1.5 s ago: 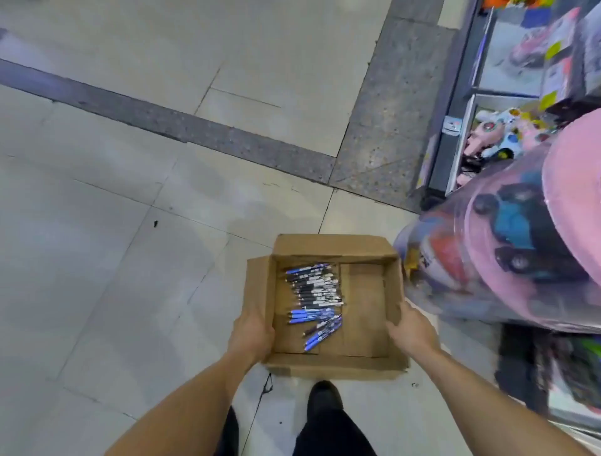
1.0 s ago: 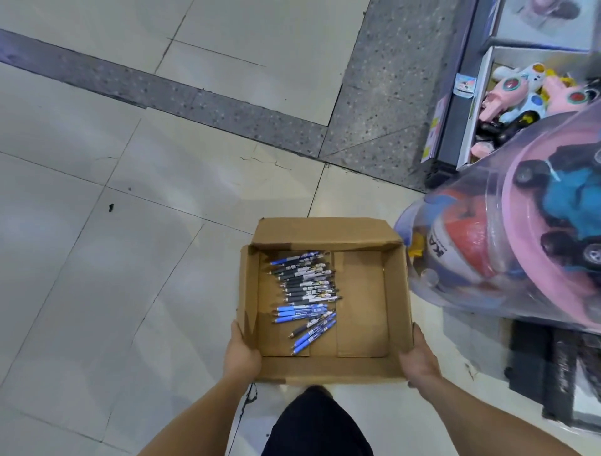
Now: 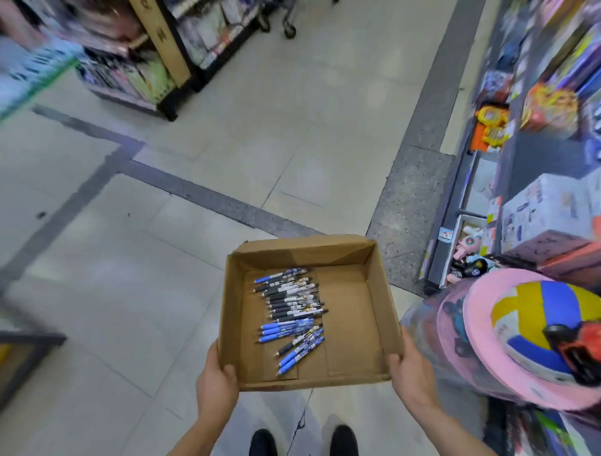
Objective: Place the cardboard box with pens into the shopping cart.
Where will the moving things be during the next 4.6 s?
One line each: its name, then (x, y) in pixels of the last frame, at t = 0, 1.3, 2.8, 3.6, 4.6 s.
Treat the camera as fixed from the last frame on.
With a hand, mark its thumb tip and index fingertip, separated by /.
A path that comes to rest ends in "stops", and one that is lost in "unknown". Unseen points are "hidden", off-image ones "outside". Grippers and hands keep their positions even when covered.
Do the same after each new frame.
open cardboard box: (308, 315) (253, 17) outside outside outside
left hand: (223, 359)/(222, 338) (171, 25)/(171, 22) outside outside outside
right hand: (395, 360)/(398, 324) (331, 42)/(344, 16) outside outside outside

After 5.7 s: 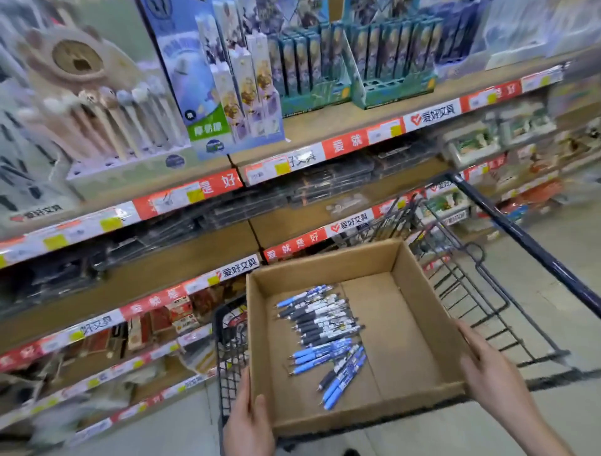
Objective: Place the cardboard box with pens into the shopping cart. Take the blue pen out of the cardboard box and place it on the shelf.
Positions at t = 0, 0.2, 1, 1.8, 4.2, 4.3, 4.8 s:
open cardboard box: (352, 338) (345, 341) (316, 350) (314, 354) (288, 332) stops
bunch of blue pens: (331, 365) (331, 365) (331, 365) (331, 365) (331, 365) (331, 365) (281, 325)
left hand: (263, 392)/(249, 361) (261, 403)/(248, 373) (247, 407)/(241, 386) (257, 414)/(253, 387) (284, 381)/(292, 379) (289, 385)/(294, 384) (293, 384)/(296, 380)
right hand: (464, 359)/(452, 320) (446, 360)/(435, 324) (392, 360)/(384, 332) (375, 367)/(378, 353) unknown

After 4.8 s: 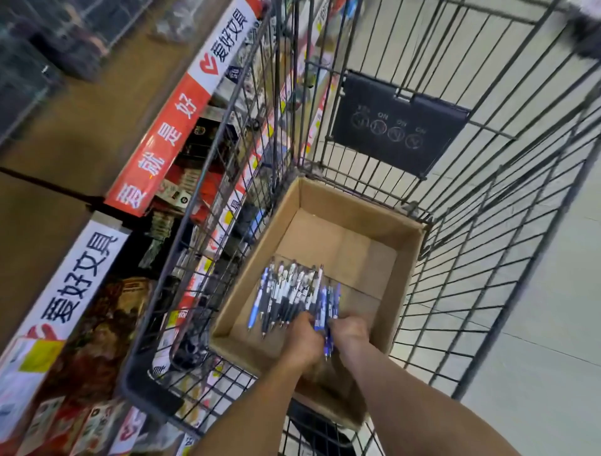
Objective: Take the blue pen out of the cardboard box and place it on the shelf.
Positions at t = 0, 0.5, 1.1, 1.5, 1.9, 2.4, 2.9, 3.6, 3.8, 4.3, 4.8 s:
bunch of blue pens: (327, 312) (321, 315) (316, 310) (300, 338) (240, 331) hidden hidden hidden hidden hidden hidden
left hand: (322, 331)/(320, 323) (319, 332)/(325, 331) (305, 329)/(299, 316) (292, 348)/(295, 337) (224, 404)/(242, 384) unknown
right hand: (326, 323)/(328, 325) (326, 333)/(322, 328) (335, 330)/(330, 326) (307, 355)/(305, 356) (227, 369)/(250, 340) unknown

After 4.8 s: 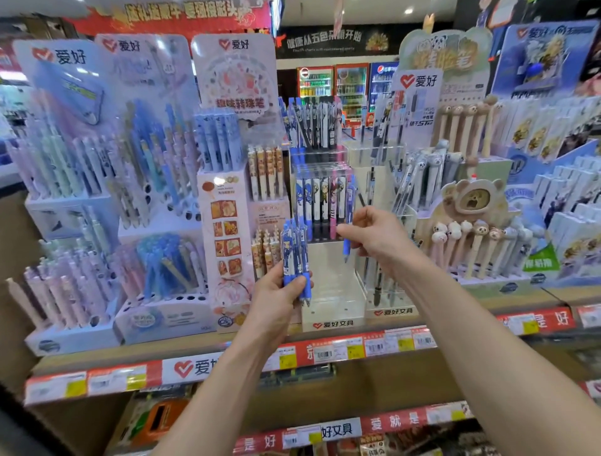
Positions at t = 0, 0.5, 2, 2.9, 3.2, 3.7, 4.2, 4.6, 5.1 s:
blue gel pen: (348, 218) (348, 241) (354, 255) (331, 265) stops
blue gel pen: hidden hidden hidden (345, 231) (340, 248) (340, 247) (342, 248) (334, 263) (332, 275)
right hand: (337, 229)/(348, 227) (345, 251)/(348, 250) (346, 261)/(359, 256) (344, 240)/(342, 236) (339, 251)/(337, 249) (343, 250)/(341, 249) (344, 252)/(342, 257) (336, 268)/(336, 275) (312, 262)/(310, 260)

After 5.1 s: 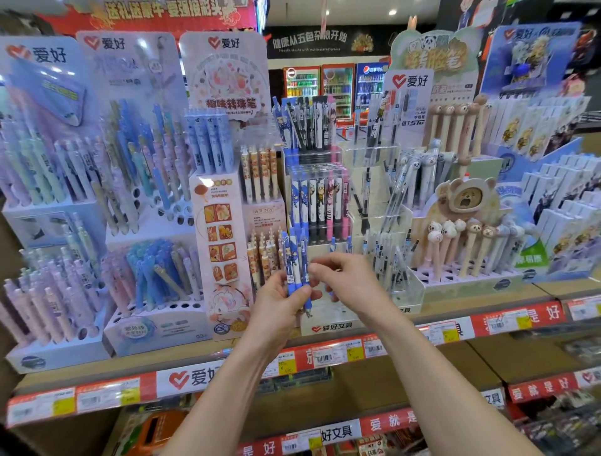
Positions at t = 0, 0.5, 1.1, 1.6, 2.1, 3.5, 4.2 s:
bunch of blue pens: (295, 266) (279, 265) (275, 266) (275, 267) (281, 267) hidden hidden
blue gel pen: hidden (328, 240) (322, 249) (318, 266) stops
blue gel pen: hidden hidden hidden hidden (291, 261) (304, 259) (301, 267)
blue gel pen: hidden hidden hidden hidden (272, 269) (271, 273) (282, 276)
left hand: (308, 289)/(306, 270) (297, 286)/(295, 277) (292, 289)/(283, 276) (292, 288)/(289, 278) (295, 289)/(293, 277) (279, 297)/(277, 288) (292, 296)/(287, 289)
right hand: (311, 264)/(308, 263) (325, 239)/(323, 243) (318, 248)/(320, 249) (313, 266)/(318, 272) (305, 265)/(302, 261) (295, 255)/(308, 258) (301, 271)/(307, 276)

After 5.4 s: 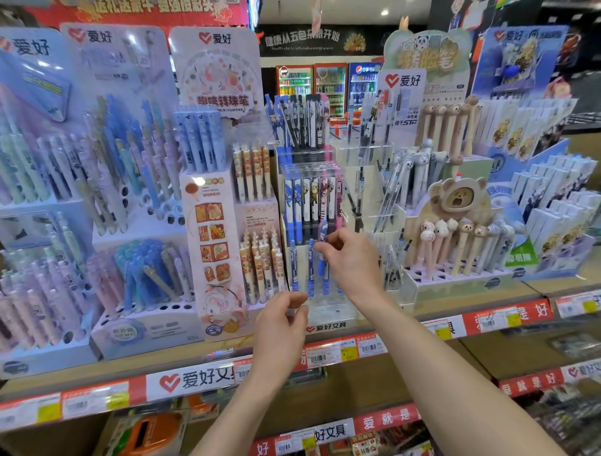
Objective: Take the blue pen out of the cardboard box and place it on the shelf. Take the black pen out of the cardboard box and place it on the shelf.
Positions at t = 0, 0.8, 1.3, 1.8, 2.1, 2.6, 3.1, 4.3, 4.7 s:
blue gel pen: (322, 248) (321, 261) (318, 266) (318, 266) (318, 266) hidden hidden hidden hidden
left hand: (304, 304)/(308, 293) (304, 304)/(307, 293) (306, 303)/(307, 292) (322, 302)/(320, 290) (398, 350)/(396, 337) outside outside outside outside
right hand: (316, 240)/(324, 249) (318, 246)/(321, 236) (324, 243)/(318, 236) (346, 259)/(343, 253) (412, 339)/(409, 330) outside outside outside outside

